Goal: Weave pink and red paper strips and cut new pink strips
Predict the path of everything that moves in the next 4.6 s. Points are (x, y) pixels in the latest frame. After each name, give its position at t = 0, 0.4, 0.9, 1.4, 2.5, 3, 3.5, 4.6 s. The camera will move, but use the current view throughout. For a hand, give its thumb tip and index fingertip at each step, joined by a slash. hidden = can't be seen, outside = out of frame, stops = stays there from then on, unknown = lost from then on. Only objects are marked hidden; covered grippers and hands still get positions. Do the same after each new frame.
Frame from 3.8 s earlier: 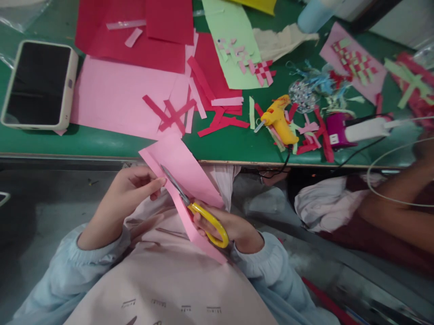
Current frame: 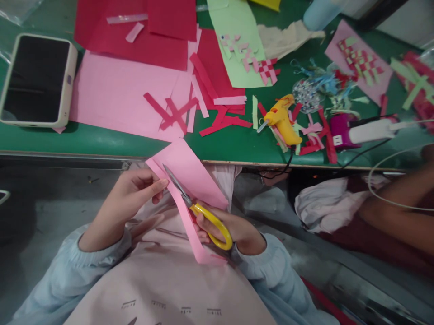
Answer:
long doubled pink paper strip: (188, 219) (187, 219) (191, 220) (191, 222) (190, 223) (192, 224) (193, 225) (193, 228)

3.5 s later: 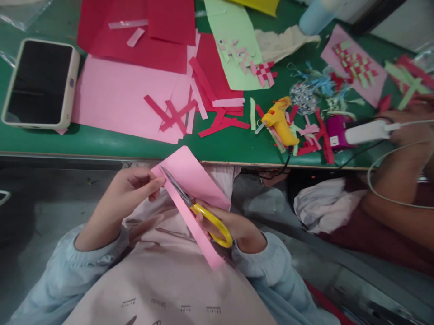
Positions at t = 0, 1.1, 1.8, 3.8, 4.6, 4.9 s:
long doubled pink paper strip: (193, 225) (192, 228) (192, 230) (194, 231) (193, 236) (194, 237)

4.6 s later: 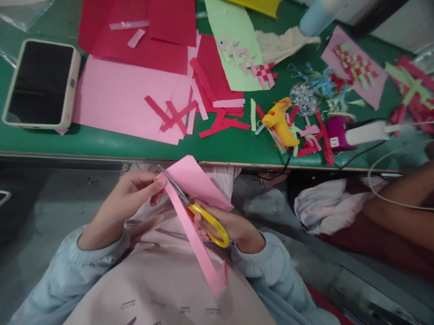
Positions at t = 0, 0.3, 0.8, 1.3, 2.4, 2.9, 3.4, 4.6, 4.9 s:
scissors with yellow and red handles: (193, 208) (194, 207) (193, 206) (193, 206) (199, 153) (206, 127) (212, 100) (231, 117) (235, 117)
wide piece of pink paper: (197, 183) (197, 183) (197, 183) (197, 183) (191, 125) (192, 96) (207, 94) (199, 132) (199, 132)
long doubled pink paper strip: (193, 237) (194, 238) (194, 238) (194, 237) (201, 179) (200, 138) (210, 143) (169, 153) (163, 159)
left hand: (166, 180)/(155, 201) (167, 181)/(155, 202) (168, 180)/(158, 201) (168, 180)/(158, 201) (171, 107)/(163, 131) (178, 79)/(167, 99) (163, 80)/(153, 102) (120, 111)/(117, 126) (120, 118)/(117, 128)
right hand: (189, 197)/(192, 219) (190, 203)/(194, 218) (192, 198)/(191, 217) (191, 196)/(192, 216) (198, 138)/(201, 165) unknown

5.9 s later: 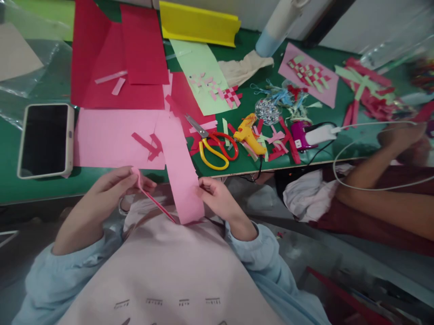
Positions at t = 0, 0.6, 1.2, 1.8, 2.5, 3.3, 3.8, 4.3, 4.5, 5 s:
wide piece of pink paper: (180, 170) (188, 167) (182, 141) (169, 150) stops
long doubled pink paper strip: (155, 201) (164, 197) (163, 189) (163, 181) (169, 177) (163, 174) (165, 178) (153, 170) (150, 168) (148, 166)
left hand: (144, 175)/(145, 184) (153, 167)/(155, 178) (143, 157)/(144, 168) (142, 149)/(139, 159) (162, 158)/(155, 169) (156, 156)/(159, 159) (154, 162)/(153, 166) (133, 147)/(135, 152) (127, 145)/(129, 151) (124, 143)/(125, 149)
right hand: (190, 189)/(196, 193) (199, 180)/(202, 185) (195, 148)/(194, 142) (164, 166)/(161, 168) (162, 169)/(162, 173) (158, 170)/(158, 168) (161, 172)/(162, 162) (164, 187)/(167, 170) (170, 193)/(171, 174) (182, 202)/(179, 180)

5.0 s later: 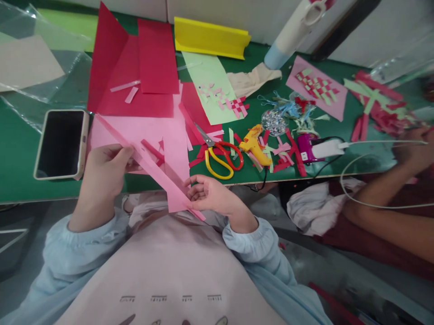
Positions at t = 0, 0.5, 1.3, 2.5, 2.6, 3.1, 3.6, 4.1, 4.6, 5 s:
long doubled pink paper strip: (155, 172) (156, 172) (173, 183) (180, 135) (178, 136) (167, 151) (169, 155) (172, 174) (175, 175) (172, 160)
left hand: (134, 149)/(135, 155) (135, 148)/(133, 154) (134, 145)/(132, 151) (181, 169)/(184, 160) (183, 171)/(187, 163) (178, 167)/(167, 171) (179, 171)/(168, 177) (172, 164)/(165, 172) (173, 162)/(165, 164) (182, 173)/(172, 174)
right hand: (186, 210)/(184, 188) (193, 210)/(188, 191) (211, 223)/(204, 204) (201, 208)/(193, 190) (199, 209)/(192, 195) (194, 187)/(182, 202) (179, 196)/(188, 198) (185, 214)/(196, 212) (188, 212)/(196, 212) (180, 201)/(187, 202)

